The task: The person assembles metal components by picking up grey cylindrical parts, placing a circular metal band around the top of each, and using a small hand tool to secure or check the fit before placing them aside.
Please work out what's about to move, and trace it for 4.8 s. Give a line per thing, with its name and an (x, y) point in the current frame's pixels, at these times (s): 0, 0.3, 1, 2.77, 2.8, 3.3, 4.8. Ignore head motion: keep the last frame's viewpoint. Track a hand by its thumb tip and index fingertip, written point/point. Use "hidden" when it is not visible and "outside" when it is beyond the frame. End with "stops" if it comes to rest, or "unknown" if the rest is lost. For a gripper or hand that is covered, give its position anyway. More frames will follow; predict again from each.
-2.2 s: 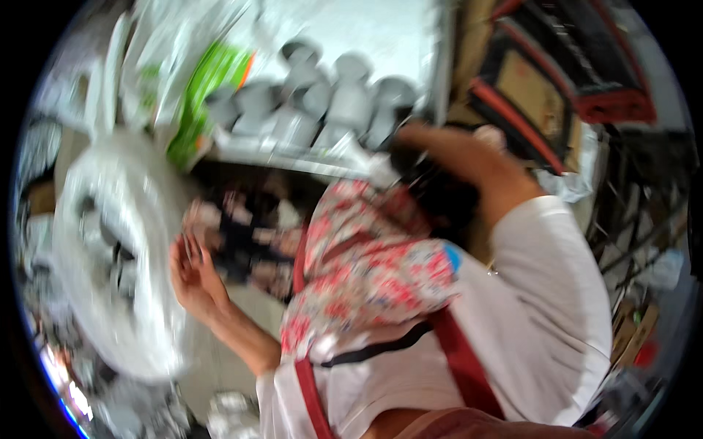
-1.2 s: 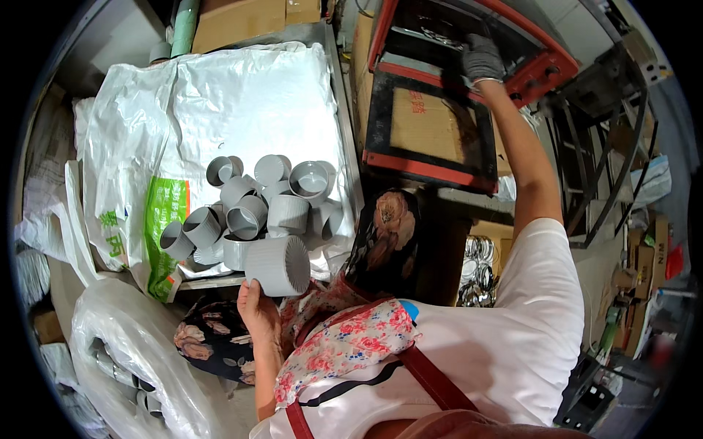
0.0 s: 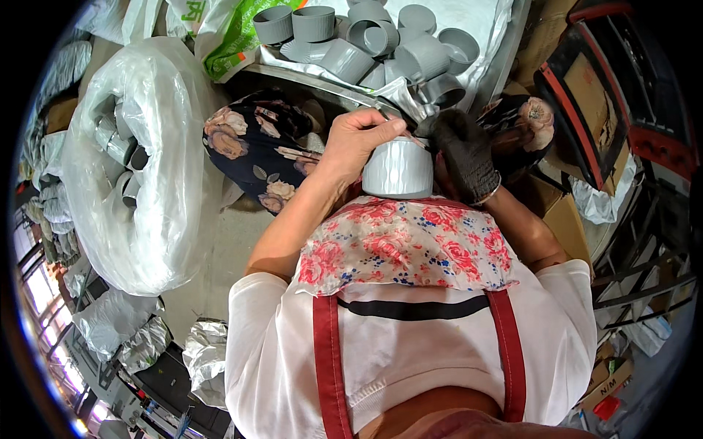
grey ribbed cup: (398, 170) (390, 169) (388, 171) (98, 162) (98, 162) hidden hidden
grey ribbed cup: (422, 57) (422, 57) (422, 57) (422, 57) (422, 57) (430, 53) (383, 184)
shiny metal ring: (411, 130) (398, 139) (392, 138) hidden hidden hidden hidden
shiny metal ring: hidden hidden (417, 121) hidden hidden hidden (383, 181)
left hand: (399, 124)/(396, 131) (377, 130)/(373, 137) (366, 138)/(369, 141) (118, 217)/(114, 204) (131, 203)/(126, 191) (248, 114)/(251, 101) (350, 145)/(360, 147)
right hand: (434, 130)/(437, 121) (424, 149)/(425, 132) (421, 142)/(412, 140) (436, 63)/(442, 64) (435, 63)/(442, 64) (444, 63)/(449, 60) (412, 148)/(402, 144)

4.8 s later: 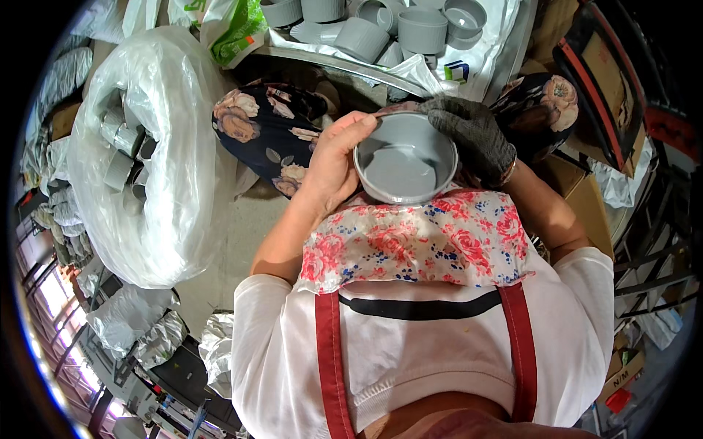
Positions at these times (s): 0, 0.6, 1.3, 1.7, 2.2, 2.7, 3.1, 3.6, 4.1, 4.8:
grey ribbed cup: (405, 159) (409, 186) (403, 197) (402, 180) (396, 175) (401, 158) (316, 32) (324, 21) (315, 24) (315, 24)
grey ribbed cup: (465, 20) (465, 20) (465, 20) (465, 20) (465, 20) (465, 20) (465, 20) (470, 14) (401, 142) (392, 144)
shiny metal ring: (405, 156) (409, 184) (402, 194) (400, 179) (397, 172) (454, 114) outside (494, 11) (398, 111) (393, 123)
left hand: (369, 118)/(380, 121) (391, 136)/(377, 153) (380, 147)/(368, 163) (376, 133)/(372, 146) (356, 119)/(389, 124) (379, 114)/(405, 94) (295, 32)/outside (307, 21)/(300, 6) (392, 132)/(395, 118) (361, 116)/(381, 112)
right hand: (434, 120)/(423, 117) (423, 146)/(433, 148) (411, 152)/(410, 145) (414, 159)/(388, 141) (420, 163)/(405, 127) (477, 98)/(472, 75) outside (472, 26)/(479, 24) (433, 126)/(424, 112) (435, 137)/(435, 134)

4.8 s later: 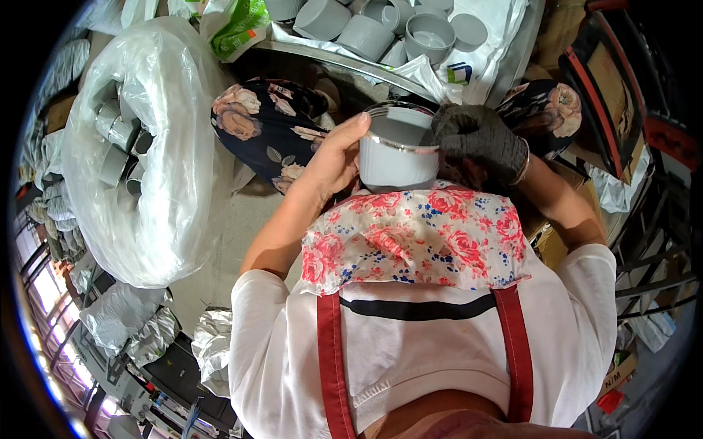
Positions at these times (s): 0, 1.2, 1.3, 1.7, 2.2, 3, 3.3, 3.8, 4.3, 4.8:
grey ribbed cup: (399, 148) (335, 151) (217, 132) (116, 158) stops
grey ribbed cup: (429, 36) (429, 36) (429, 36) (433, 51) outside (366, 84) (372, 86) (386, 91) (384, 115) (414, 151)
shiny metal ring: (400, 127) (336, 147) (204, 130) hidden hidden hidden hidden hidden hidden hidden
shiny metal ring: hidden hidden hidden hidden hidden hidden hidden (647, 80) (633, 70) (436, 100)
left hand: (368, 118)/(387, 114) (293, 119)/(312, 89) (158, 143)/(178, 119) (147, 191)/(139, 183) (316, 39)/(317, 31) (343, 79)/(349, 71) (345, 64)/(357, 73) (365, 53)/(355, 81) (369, 68)/(355, 96) (416, 121)/(420, 76)
right hand: (442, 143)/(441, 139) (418, 67)/(391, 55) (451, 18)/outside (450, 42)/(445, 27) (447, 13)/outside (655, 77)/(658, 81) (649, 77)/(651, 79) (659, 93)/(660, 97) (631, 86)/(631, 81) (453, 139)/(458, 132)

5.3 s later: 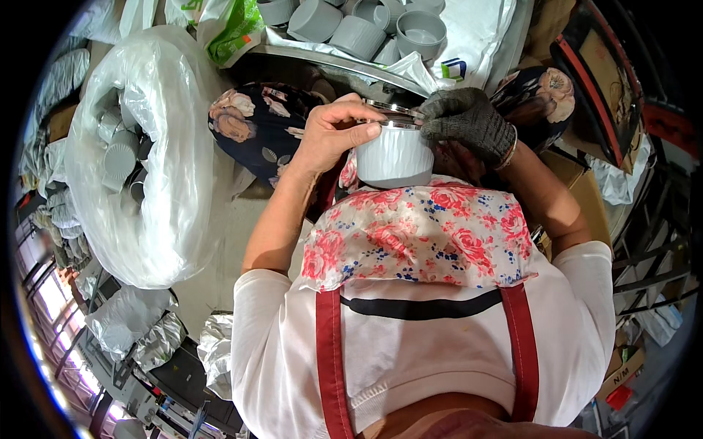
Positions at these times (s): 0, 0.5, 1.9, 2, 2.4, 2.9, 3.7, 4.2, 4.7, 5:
grey ribbed cup: (394, 154) (393, 151) (132, 180) stops
left hand: (375, 133)/(378, 118) (359, 124)/(363, 117) (94, 195)/(88, 201) (119, 169)/(114, 165) (205, 97)/(196, 87) (238, 100)/(232, 91) (255, 89)/(250, 82) (261, 84)/(255, 75) (263, 86)/(258, 80) (266, 84)/(260, 79)
right hand: (429, 134)/(426, 124) (431, 137)/(435, 135) (626, 133)/(630, 137) (623, 130)/(626, 132) (611, 107)/(617, 108) unknown

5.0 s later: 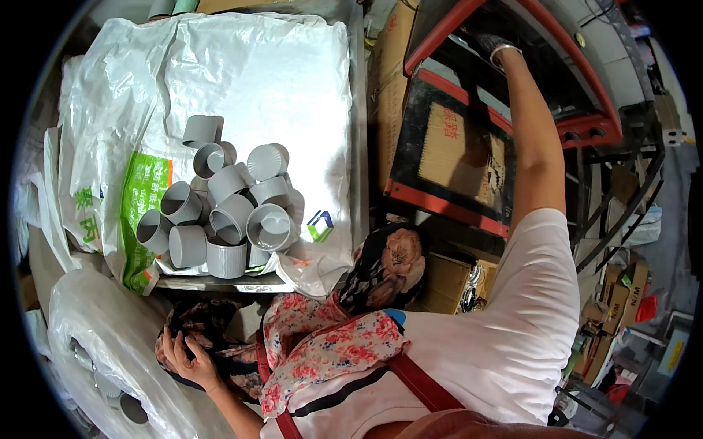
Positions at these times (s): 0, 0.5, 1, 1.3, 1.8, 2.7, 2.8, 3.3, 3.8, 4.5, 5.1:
grey ribbed cup: (270, 227) (270, 227) (270, 227) (270, 227) (270, 227) (263, 318) (274, 374) (288, 384) (297, 394) (199, 398) hidden
shiny metal ring: hidden hidden hidden hidden (484, 60) (246, 291) (260, 337) (278, 366) (300, 389) (196, 403) hidden
left hand: (184, 338)/(178, 333) (185, 337)/(178, 331) (187, 331)/(182, 325) (188, 336)/(185, 330) (190, 322)/(184, 315) (236, 347)/(205, 326) (270, 373)/(251, 340) (260, 373)/(259, 354) (261, 378)/(269, 374) (173, 422)/(171, 398) (178, 338)/(173, 331)
right hand: (476, 22)/(478, 21) (515, 40)/(519, 38) (514, 51)/(518, 46) (471, 43)/(463, 30) (492, 64)/(487, 55) (270, 302)/(265, 288) (289, 344)/(279, 330) (307, 376)/(298, 366) (312, 361)/(290, 358) (296, 331)/(290, 332) (499, 277)/(499, 269)

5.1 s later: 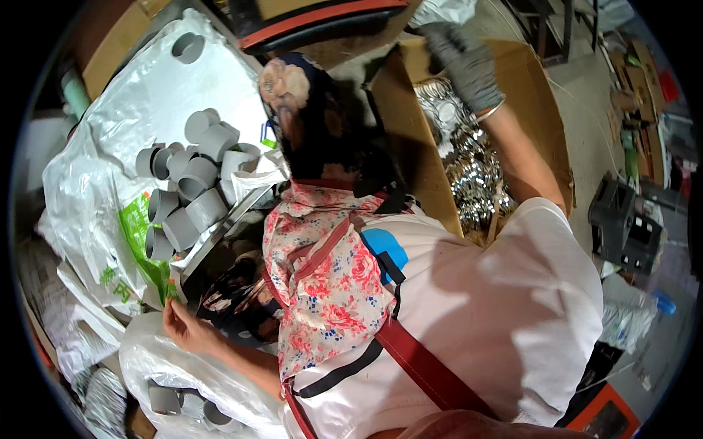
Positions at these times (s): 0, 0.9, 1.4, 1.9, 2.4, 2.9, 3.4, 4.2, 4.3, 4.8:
grey ribbed cup: (198, 178) (198, 178) (198, 178) (198, 178) (198, 178) (198, 178) (198, 178) (198, 178) (198, 178) (191, 221)
shiny metal ring: hidden hidden hidden hidden hidden hidden hidden (169, 154) (175, 178) (175, 202)
bunch of metal rings: (437, 97) (440, 98) (427, 102) (446, 25) outside hidden hidden hidden hidden hidden
left hand: (174, 309)/(172, 308) (187, 338)/(190, 343) (180, 319)/(182, 325) (184, 304)/(177, 308) (195, 324)/(191, 326) (194, 322)/(197, 323) (191, 325)/(192, 327) (187, 318)/(183, 319) (188, 318)/(183, 320) (185, 302)/(168, 303)
right hand: (416, 46)/(416, 41) (437, 99)/(447, 91) (451, 99)/(452, 96) (480, 7)/outside outside outside outside (192, 160)/(187, 165) (196, 175)/(192, 182) (193, 193)/(191, 192)

